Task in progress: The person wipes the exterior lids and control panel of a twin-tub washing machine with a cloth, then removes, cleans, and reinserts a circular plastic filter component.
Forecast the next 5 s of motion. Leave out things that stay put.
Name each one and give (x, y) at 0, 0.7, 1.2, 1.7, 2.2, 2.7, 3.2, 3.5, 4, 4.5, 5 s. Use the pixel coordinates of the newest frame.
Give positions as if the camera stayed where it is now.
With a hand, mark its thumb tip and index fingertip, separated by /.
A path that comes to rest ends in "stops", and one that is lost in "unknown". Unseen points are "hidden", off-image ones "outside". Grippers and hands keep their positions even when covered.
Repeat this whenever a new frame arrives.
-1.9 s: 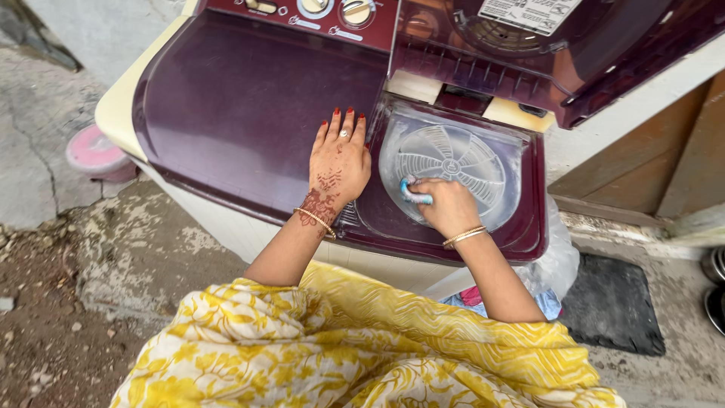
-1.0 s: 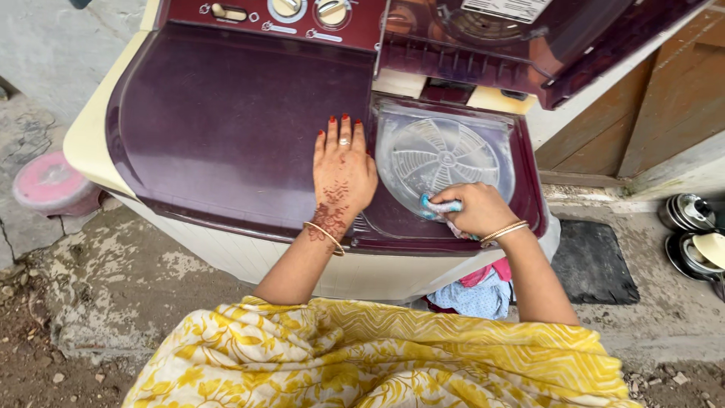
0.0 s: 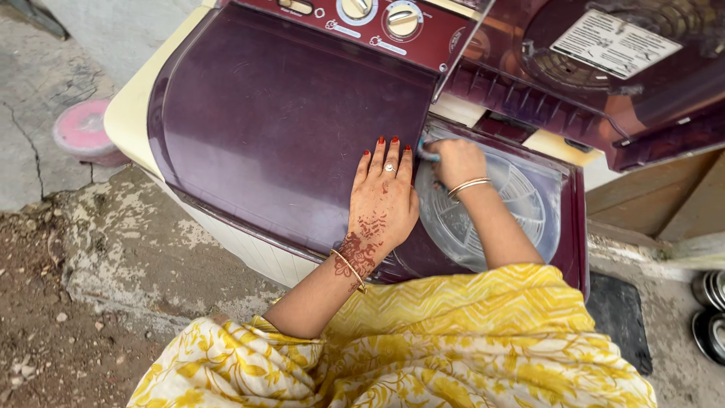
blue and pink patterned cloth: (427, 151) (429, 157) (431, 212) (464, 267) (505, 283) (501, 293) (455, 279) (512, 296) (445, 273) (495, 300) (431, 306)
left hand: (408, 187)/(403, 147) (411, 185)/(407, 147) (414, 184)/(412, 142) (417, 190)/(414, 140) (420, 196)/(417, 143) stops
right hand: (438, 166)/(425, 147) (448, 170)/(427, 156) (455, 222)/(428, 215) (490, 273)/(463, 268) (521, 295)/(506, 279) (521, 309)/(501, 292) (474, 304)/(456, 280) (533, 309)/(513, 290) (454, 298)/(446, 273) (501, 319)/(497, 307) (403, 314)/(406, 310)

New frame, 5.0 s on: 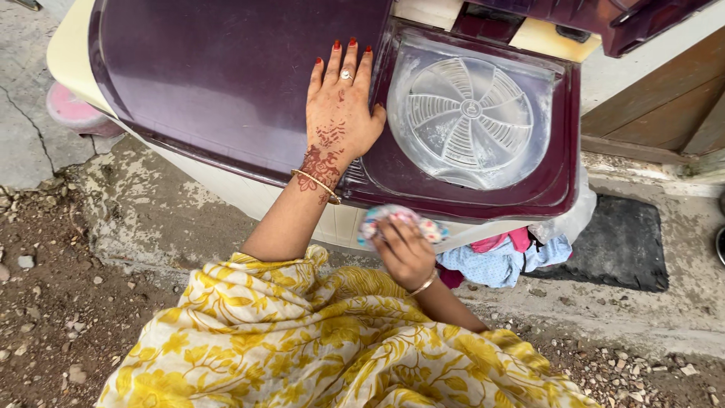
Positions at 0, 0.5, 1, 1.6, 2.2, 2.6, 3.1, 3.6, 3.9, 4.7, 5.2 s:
blue and pink patterned cloth: (400, 223) (443, 225) (382, 211) (547, 220) (506, 220) (568, 200) (566, 107) (566, 106) (567, 125) (560, 103) (557, 146)
left hand: (375, 105)/(363, 48) (381, 105)/(367, 48) (382, 95)/(366, 46) (382, 94)/(365, 44) (377, 92)/(361, 42) (370, 85)/(356, 35) (369, 86)/(354, 41) (365, 92)/(353, 47) (366, 94)/(354, 49) (365, 89)/(353, 45) (360, 83)/(345, 35)
right hand: (372, 233)/(375, 230) (420, 239)/(428, 235) (363, 234)/(357, 222) (526, 226)/(541, 216) (495, 228)/(505, 212) (552, 211)/(559, 200) (557, 126)/(555, 120) (558, 122)/(558, 114) (561, 137)/(558, 141) (557, 118)/(556, 108) (552, 162)/(554, 152)

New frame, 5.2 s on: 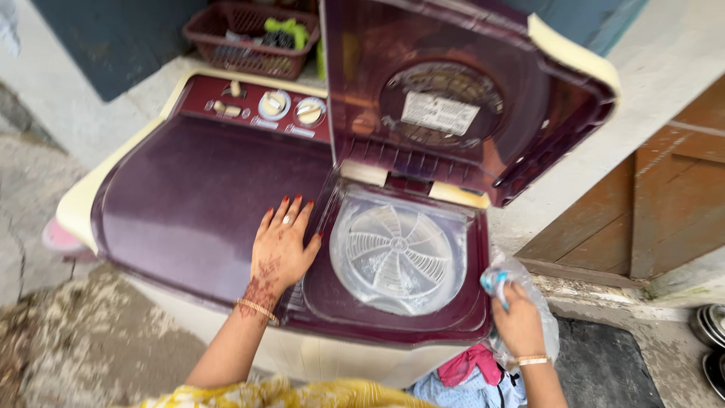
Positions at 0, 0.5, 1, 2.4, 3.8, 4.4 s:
blue and pink patterned cloth: (496, 283) (466, 295) (313, 244) (155, 143) (126, 190) (126, 190)
left hand: (318, 235)/(307, 200) (317, 231)/(306, 200) (270, 222)/(246, 189) (163, 191)/(127, 156) (270, 48)/outside (389, 106)/outside
right hand: (496, 298)/(498, 288) (475, 307)/(475, 301) (341, 253)/(326, 239) (167, 166)/(164, 144) (258, 69)/outside (426, 74)/outside

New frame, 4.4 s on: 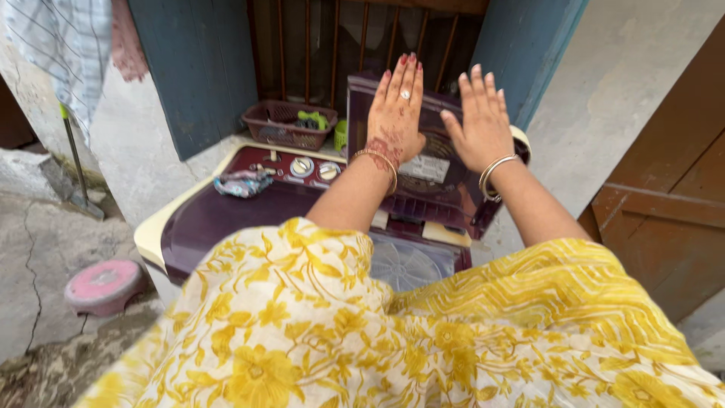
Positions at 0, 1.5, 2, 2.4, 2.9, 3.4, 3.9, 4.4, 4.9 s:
maroon hinged spin-tub lid: (433, 153) (440, 166) (443, 174) (443, 176) (442, 176) (439, 179) (441, 181) (438, 189) (437, 197)
left hand: (420, 134)/(416, 63) (428, 152)/(416, 103) (423, 172)/(415, 119) (423, 177)/(418, 125) (423, 178)/(415, 130) (440, 164)/(433, 125) (443, 161)/(431, 121) (439, 177)/(430, 139) (439, 193)/(430, 153)
right hand: (443, 112)/(465, 74) (466, 187)/(492, 142) (472, 205)/(495, 152) (474, 212)/(499, 160) (473, 218)/(495, 163) (468, 225)/(491, 174) (467, 183)/(498, 148) (463, 186)/(474, 155) (461, 200)/(473, 167)

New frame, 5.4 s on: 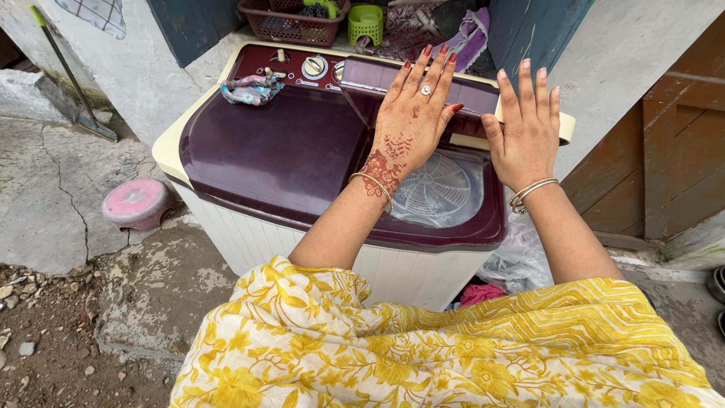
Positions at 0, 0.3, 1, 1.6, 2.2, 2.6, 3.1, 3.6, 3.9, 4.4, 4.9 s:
maroon hinged spin-tub lid: (453, 104) (453, 105) (450, 117) (443, 132) (441, 137) (440, 138) (435, 140) (433, 147) (433, 154) (432, 158) (431, 163)
left hand: (459, 107)/(451, 57) (458, 111)/(450, 62) (454, 129)/(446, 79) (444, 151)/(438, 103) (443, 163)/(436, 115) (441, 166)/(435, 120) (436, 173)/(430, 127) (434, 190)/(429, 142) (431, 199)/(429, 155) (428, 208)/(429, 166) (426, 220)/(427, 179)
right hand: (483, 115)/(501, 73) (482, 119)/(500, 77) (479, 134)/(496, 92) (468, 159)/(483, 116) (466, 168)/(479, 127) (465, 172)/(478, 132) (460, 178)/(473, 139) (457, 190)/(468, 153) (452, 201)/(464, 163) (449, 210)/(463, 173) (447, 221)/(458, 185)

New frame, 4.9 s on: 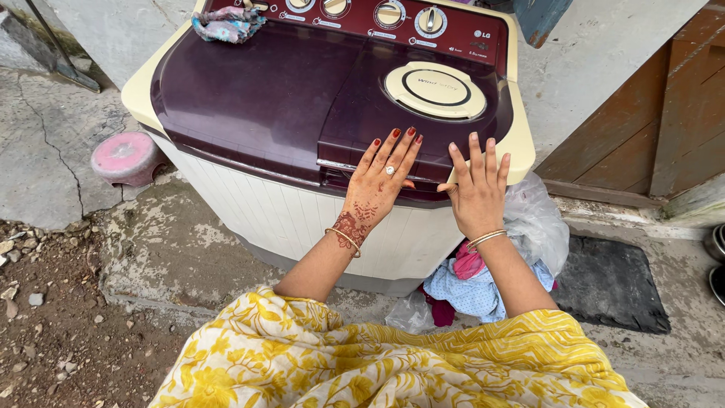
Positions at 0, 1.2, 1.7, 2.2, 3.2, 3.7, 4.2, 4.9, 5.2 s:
blue and pink patterned cloth: (228, 25) (228, 25) (228, 25) (228, 25) (228, 25) (228, 25) (228, 25) (243, 34) (248, 43)
left hand: (415, 183)/(418, 140) (416, 198)/(421, 160) unknown
right hand: (438, 184)/(453, 145) (440, 200)/(448, 164) (437, 203)/(444, 168) (435, 201)/(443, 172) (435, 193)/(442, 167) (424, 140)/(432, 118) (330, 67)/(346, 43) (234, 23)/outside (237, 41)/(229, 15)

